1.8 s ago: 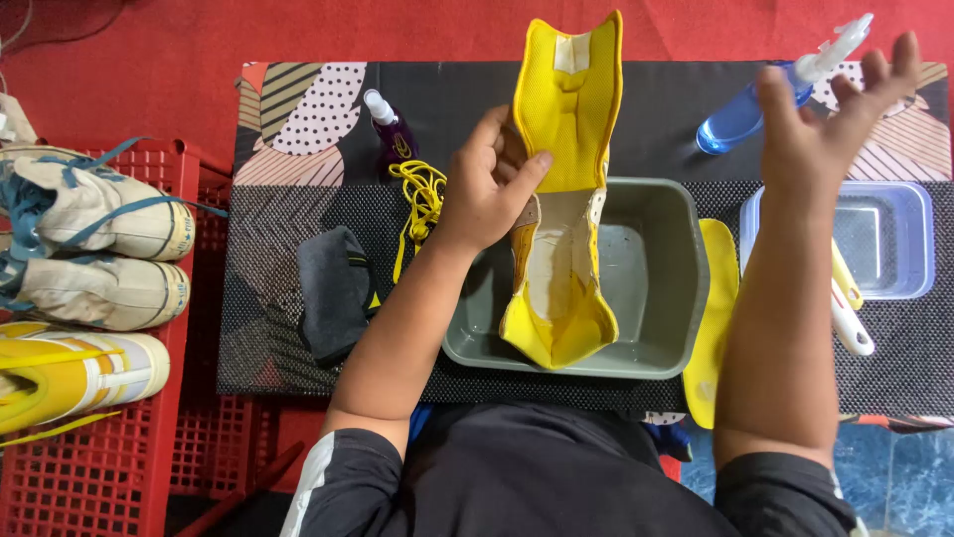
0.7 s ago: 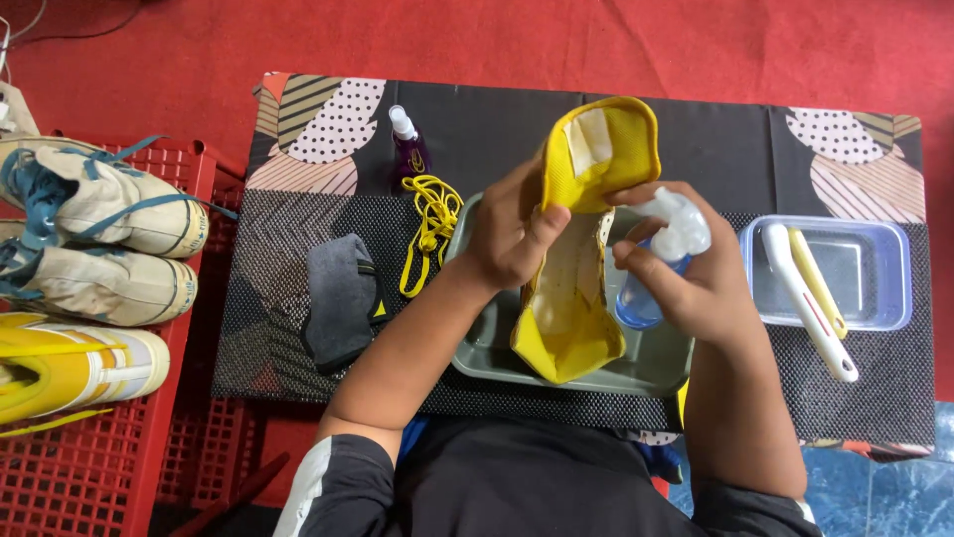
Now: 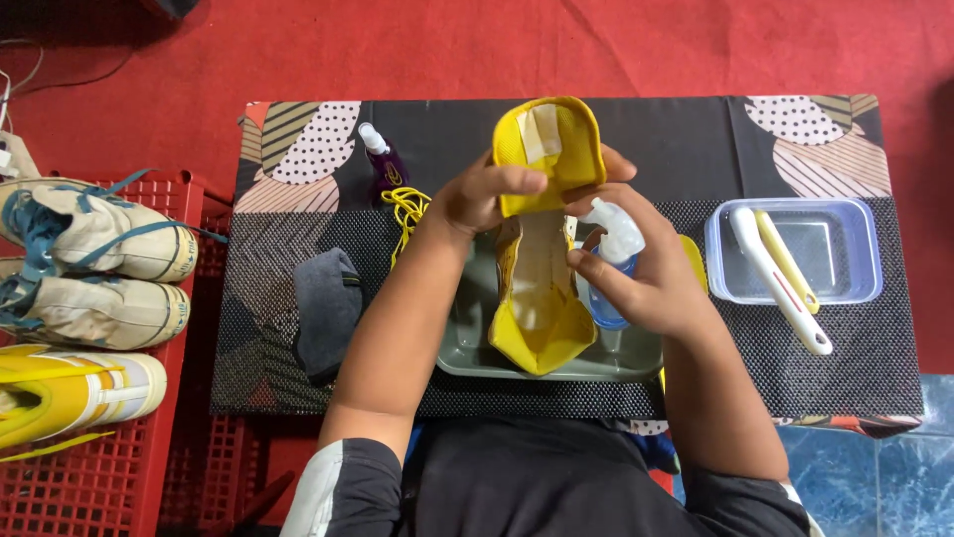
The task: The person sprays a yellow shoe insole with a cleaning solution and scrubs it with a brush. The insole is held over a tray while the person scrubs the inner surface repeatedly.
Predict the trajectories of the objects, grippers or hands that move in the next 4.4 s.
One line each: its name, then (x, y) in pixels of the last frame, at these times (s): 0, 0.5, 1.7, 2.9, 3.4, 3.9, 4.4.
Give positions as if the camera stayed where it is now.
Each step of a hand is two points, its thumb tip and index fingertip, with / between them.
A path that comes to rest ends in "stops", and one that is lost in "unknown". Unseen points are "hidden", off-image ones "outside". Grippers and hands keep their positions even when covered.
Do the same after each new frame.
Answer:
blue spray bottle: (613, 273) (618, 325) (653, 352) (604, 249) (627, 282) (627, 324) (690, 317)
left hand: (532, 185)/(598, 165) (469, 116)/(574, 123) (465, 109)/(570, 113) (532, 206)/(581, 150) (481, 113)/(577, 119) stops
right hand: (576, 262)/(575, 216) (585, 330)/(581, 277) (628, 346)/(636, 288) (600, 217)/(604, 173) (614, 266)/(618, 214) (611, 339)/(610, 280) (681, 308)/(685, 267)

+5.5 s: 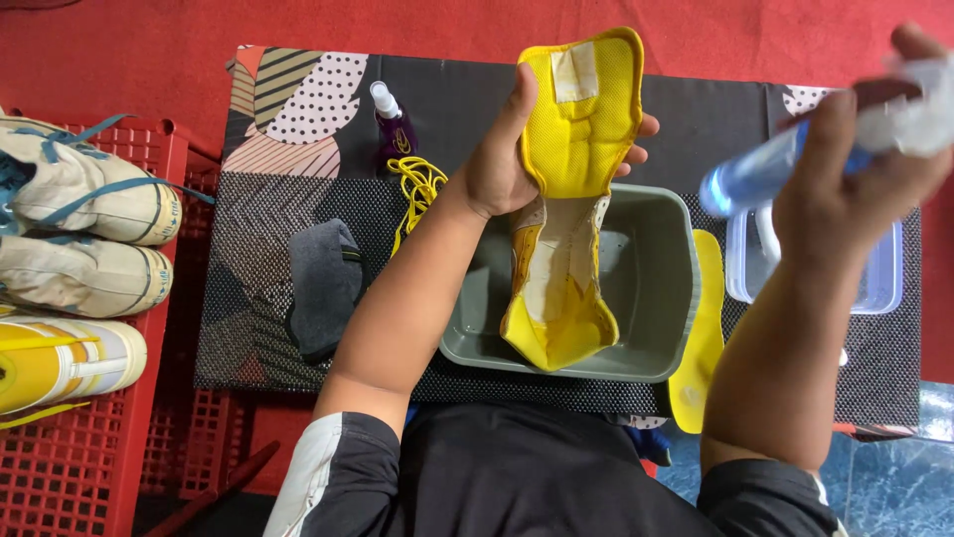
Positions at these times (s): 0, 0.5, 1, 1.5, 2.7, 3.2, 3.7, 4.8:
blue spray bottle: (805, 154) (705, 141) (712, 146) stops
white brush with red stripe: (768, 239) (768, 239) (768, 239) (792, 291) (765, 289) stops
left hand: (514, 72)/(628, 96) (521, 71)/(629, 90) (530, 73)/(621, 97) (541, 90)/(627, 99) (544, 94)/(628, 115) (548, 96)/(628, 115) (543, 94)/(623, 113) (549, 89)/(626, 117)
right hand: (835, 113)/(867, 67) (710, 103)/(753, 70) (806, 270)/(832, 274) (801, 303)/(818, 309) (756, 321)/(777, 301) (792, 284)/(798, 282) (789, 288)/(815, 282) (798, 298)/(810, 283)

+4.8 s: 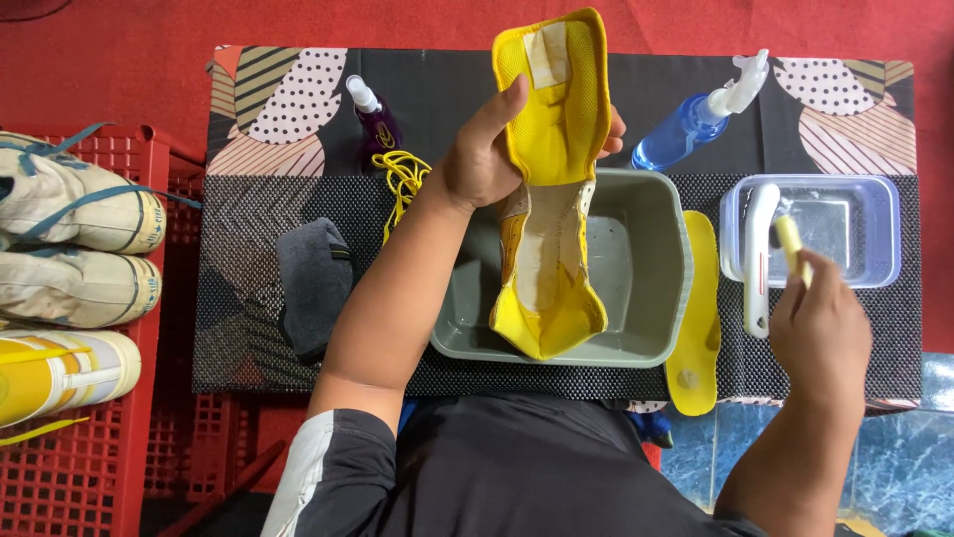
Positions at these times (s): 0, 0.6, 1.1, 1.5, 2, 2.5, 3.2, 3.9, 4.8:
pale yellow brush: (796, 257) (794, 249) (813, 274) (833, 270) (827, 274) (843, 284) (835, 279) (832, 278) (816, 277)
left hand: (514, 79)/(598, 102) (509, 83)/(593, 104) (510, 83)/(597, 109) (512, 82)/(594, 100) (497, 64)/(587, 83) (540, 173)/(597, 123) (536, 145)/(597, 121) (534, 133)/(599, 115) (532, 133)/(592, 115)
right hand: (792, 276)/(804, 261) (800, 269)/(804, 256) (803, 302)/(823, 286) (814, 299)/(834, 293) (816, 305)/(839, 295) (833, 327)/(848, 314) (819, 311)/(842, 305) (823, 309)/(844, 301) (813, 311)/(836, 300)

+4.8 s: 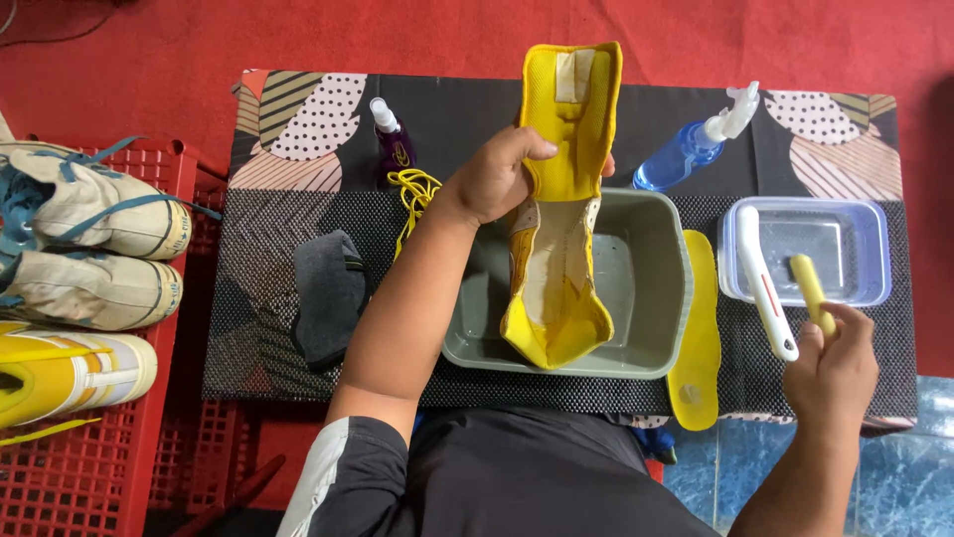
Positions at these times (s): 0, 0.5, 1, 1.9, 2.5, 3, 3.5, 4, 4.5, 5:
pale yellow brush: (814, 295) (890, 268) (588, 188) (607, 152) (593, 192) (590, 199) (588, 197) (604, 189) (599, 193) (592, 207)
left hand: (547, 147)/(604, 131) (550, 105)/(609, 113) (543, 99)/(603, 112) (547, 89)/(608, 108) (542, 85)/(605, 104) (540, 79)/(607, 100) stops
right hand: (811, 328)/(833, 318) (875, 317)/(898, 300) (619, 192)/(625, 179) (634, 157)/(648, 152) (627, 197)/(630, 185) (630, 191)/(630, 177) (624, 193)/(626, 178) (642, 183)/(643, 166) (628, 195)/(635, 185) (633, 190)/(640, 181)

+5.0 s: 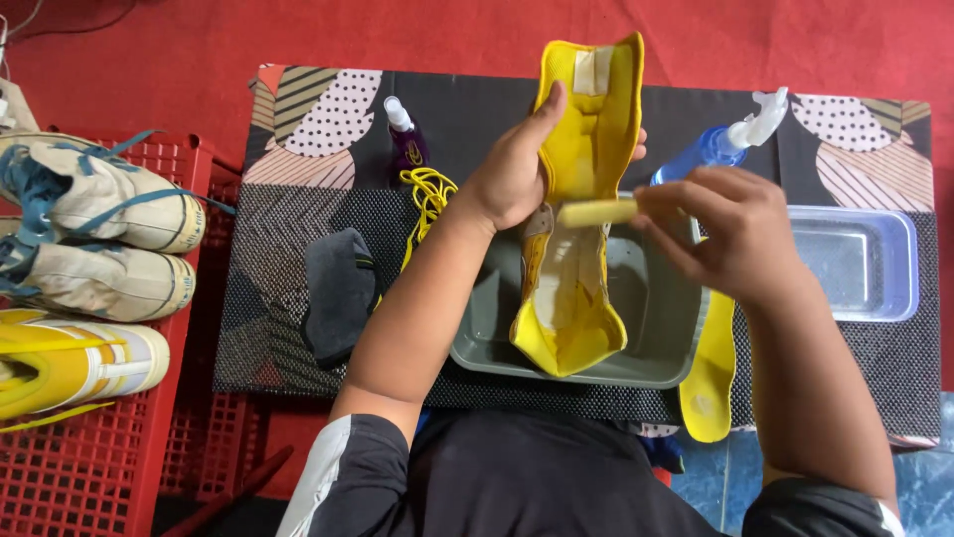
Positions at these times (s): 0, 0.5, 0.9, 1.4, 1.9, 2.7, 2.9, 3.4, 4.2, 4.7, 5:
pale yellow brush: (608, 212) (646, 151) (599, 193) (628, 163) (650, 152) (630, 189) (667, 143) (612, 184) (651, 135) (657, 139) (616, 215)
left hand: (552, 85)/(623, 102) (551, 79)/(619, 89) (552, 81)/(631, 100) (545, 81)/(616, 88) (559, 96)/(608, 101) (558, 95)/(607, 94) (559, 98)/(612, 99) (552, 89)/(607, 91) (550, 88)/(607, 87) (556, 95)/(609, 94) (555, 87)/(621, 103)
right hand: (651, 195)/(658, 186) (671, 168)/(683, 159) (644, 186)/(651, 172) (652, 173)/(673, 159) (667, 183)/(680, 166) (674, 192)/(682, 172) (678, 167)/(690, 156) (662, 191)/(666, 177) (675, 159)/(707, 149) (665, 159)/(706, 150) (640, 223)/(672, 223)

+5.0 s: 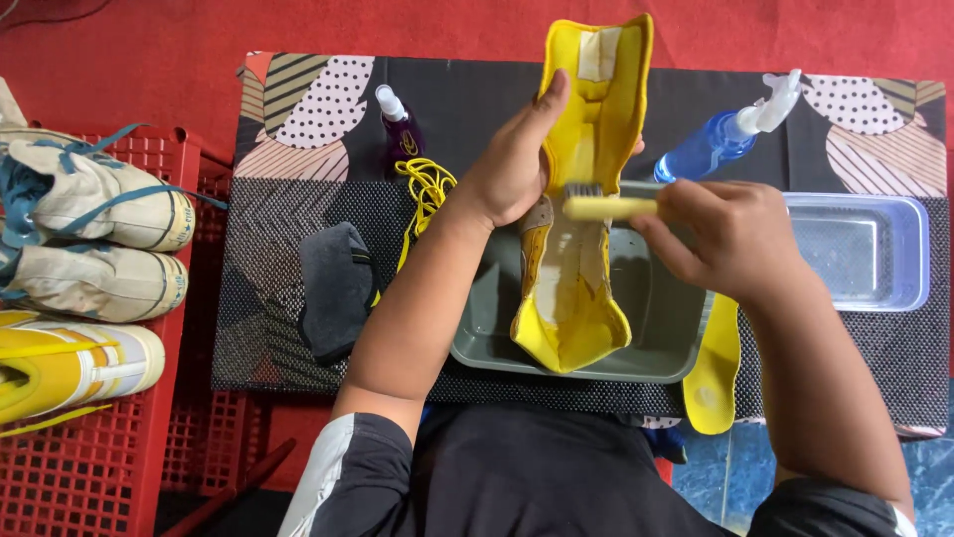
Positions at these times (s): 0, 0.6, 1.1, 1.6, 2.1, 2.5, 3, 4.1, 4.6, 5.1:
pale yellow brush: (617, 207) (635, 187) (632, 172) (639, 156) (631, 135) (622, 144) (608, 152) (615, 194) (602, 206) (597, 197)
left hand: (554, 75)/(623, 91) (566, 86)/(622, 92) (553, 83)/(604, 75) (554, 81)/(614, 87) (539, 71)/(619, 81) (538, 70)/(626, 90) (538, 67)/(630, 83) (540, 78)/(622, 91) stops
right hand: (642, 215)/(675, 215) (667, 202)/(701, 213) (664, 192)/(699, 197) (658, 185)/(692, 189) (646, 162)/(687, 172) (634, 173)/(676, 179) (625, 171)/(664, 179) (629, 207)/(665, 212) (616, 219)/(652, 219) (615, 207)/(659, 212)

